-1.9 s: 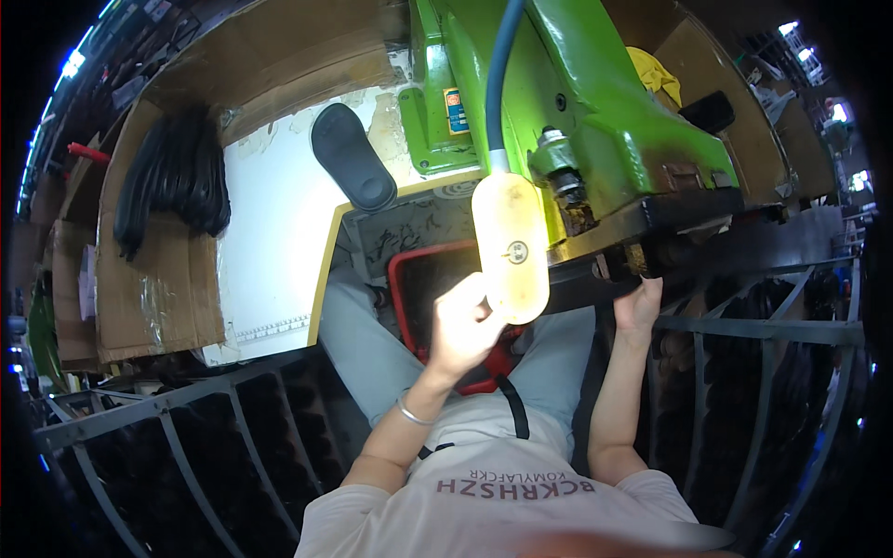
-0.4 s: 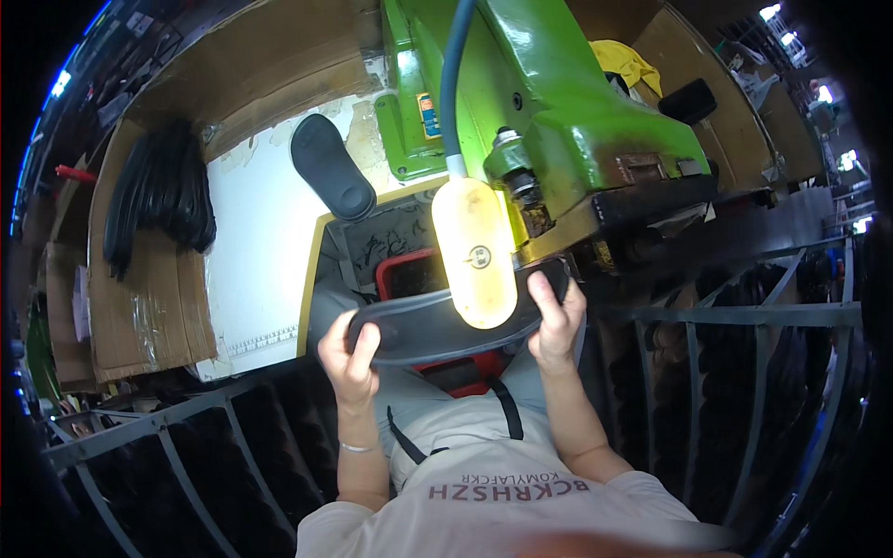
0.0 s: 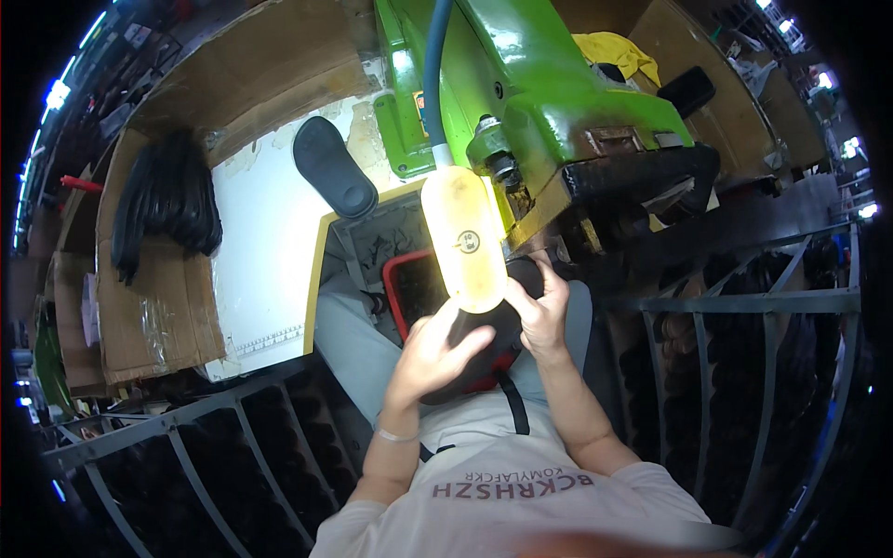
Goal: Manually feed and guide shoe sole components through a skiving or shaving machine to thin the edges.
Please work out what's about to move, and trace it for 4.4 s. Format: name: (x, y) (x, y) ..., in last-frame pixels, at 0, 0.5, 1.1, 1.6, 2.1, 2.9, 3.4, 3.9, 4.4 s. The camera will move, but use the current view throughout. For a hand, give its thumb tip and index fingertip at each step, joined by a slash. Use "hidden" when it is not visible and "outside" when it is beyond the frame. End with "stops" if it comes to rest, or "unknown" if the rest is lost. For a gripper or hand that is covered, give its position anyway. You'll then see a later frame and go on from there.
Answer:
black shoe sole: (486, 335) (501, 333) (550, 314) (545, 308) (539, 325) (525, 301) (465, 327) (543, 286) (551, 292)
left hand: (482, 332)/(476, 314) (494, 301)/(492, 297) (490, 301)/(476, 283) (523, 287)/(507, 268) (504, 291)/(491, 279) (455, 305)/(445, 284) (412, 359)/(398, 357) (471, 315)/(457, 304) (479, 290)/(468, 281)
right hand: (506, 281)/(510, 265) (523, 298)/(523, 296) (610, 338)/(606, 315) (541, 354)/(532, 335) (555, 360)/(548, 343) (608, 259)/(605, 254) (509, 277)/(516, 253) (615, 251)/(607, 244) (640, 249)/(637, 261)

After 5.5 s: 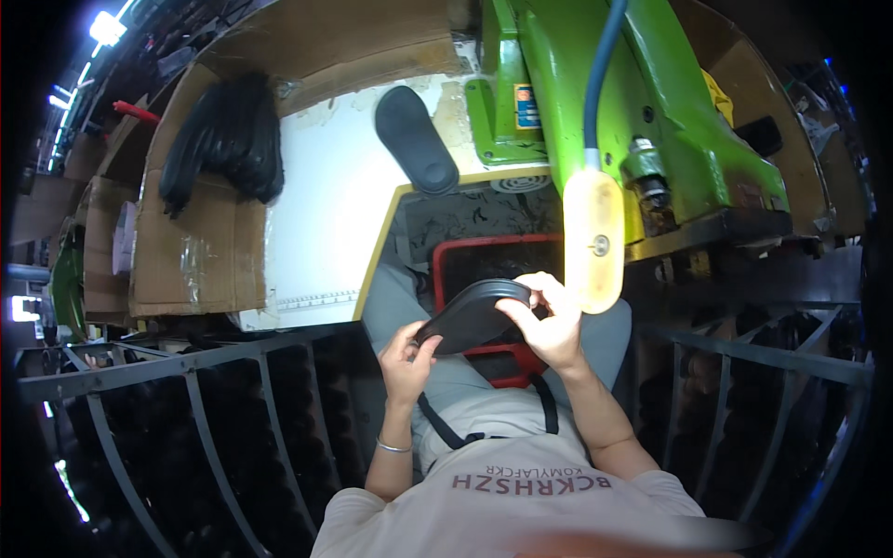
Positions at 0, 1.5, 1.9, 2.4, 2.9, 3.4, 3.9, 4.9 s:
black shoe sole: (473, 317) (429, 121) stops
black shoe sole: (186, 153) (157, 261) (485, 311) (580, 333) (612, 312) (533, 313) (560, 335) (549, 304)
left hand: (440, 341)/(431, 327) (156, 294)/(138, 317) (451, 293)/(414, 254) (603, 284)/(589, 297) (563, 295)/(560, 283) (471, 316)/(468, 300) (559, 304)/(559, 284) (501, 290)/(498, 265)
right hand: (502, 305)/(514, 291) (429, 284)/(428, 276) (515, 359)/(511, 320) (536, 395)/(536, 363) (665, 333)/(676, 305) (623, 304)/(628, 268) (574, 302)/(584, 272) (642, 271)/(637, 255)

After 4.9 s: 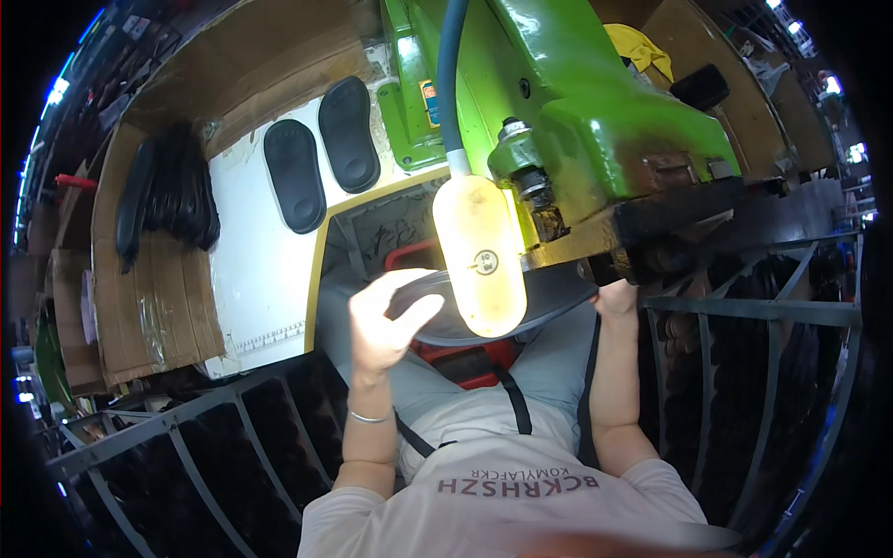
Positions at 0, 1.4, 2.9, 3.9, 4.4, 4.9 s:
black shoe sole: (491, 304) (540, 290) (349, 125) stops
black shoe sole: (134, 202) (134, 202) (141, 223) (532, 329) (563, 317) (582, 283)
left hand: (434, 301)/(427, 275) (471, 304)/(463, 281) (141, 276)/(113, 290) (537, 295)/(531, 291) (534, 309)/(526, 285) (518, 285)/(509, 275)
right hand: (589, 252)/(581, 236) (613, 263)/(620, 248) (488, 299)/(488, 296) (510, 390)/(505, 359) (608, 358)/(614, 328) (660, 250)/(655, 221)

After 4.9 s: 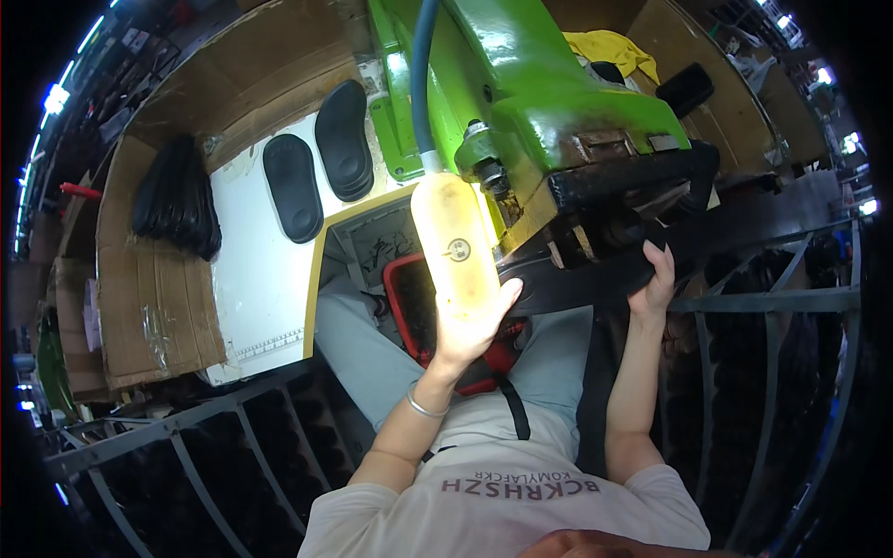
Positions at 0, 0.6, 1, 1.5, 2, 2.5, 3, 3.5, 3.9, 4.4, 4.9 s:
black shoe sole: (572, 283) (463, 313) (488, 336) (538, 331) (538, 298) (541, 318) (543, 324) (541, 315) (559, 312) (535, 294) (567, 300)
left hand: (508, 286)/(498, 276) (396, 335)/(387, 317) (490, 315)/(485, 298) (509, 295)/(504, 285) (487, 305)/(476, 286) (523, 266)/(516, 280) (533, 266)/(522, 282) (506, 293)/(499, 278) (499, 293)/(487, 277) (468, 306)/(455, 286) (495, 289)/(487, 275)
right hand: (648, 247)/(643, 220) (546, 274)/(547, 236) (513, 279)/(516, 242) (552, 393)/(548, 368) (610, 285)/(606, 267) (538, 369)/(529, 352) (533, 380)/(522, 369) (564, 357)/(561, 338) (613, 330)/(614, 310) (601, 280)/(601, 261) (643, 286)/(643, 277)

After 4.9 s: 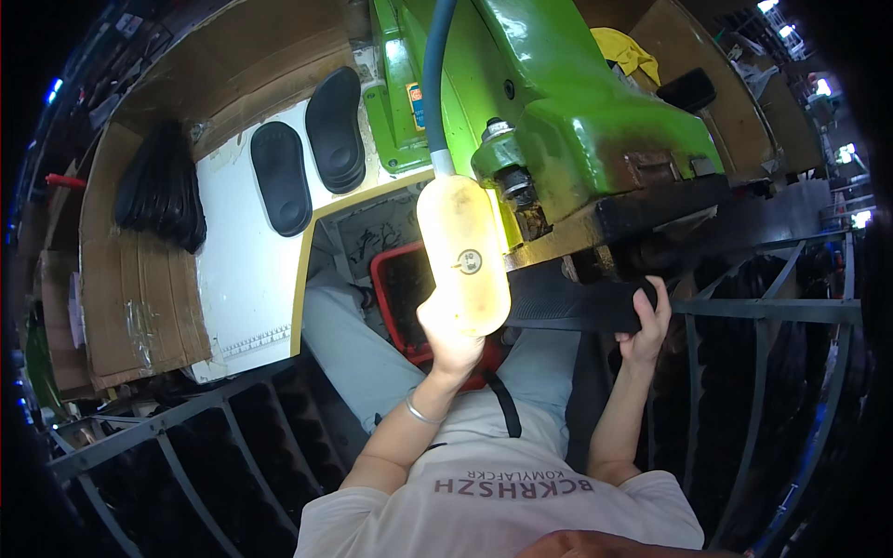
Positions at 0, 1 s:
black shoe sole: (565, 303) (533, 305)
left hand: (491, 290)/(483, 275) (464, 297)/(454, 282)
right hand: (640, 290)/(640, 281) (617, 272)/(613, 262)

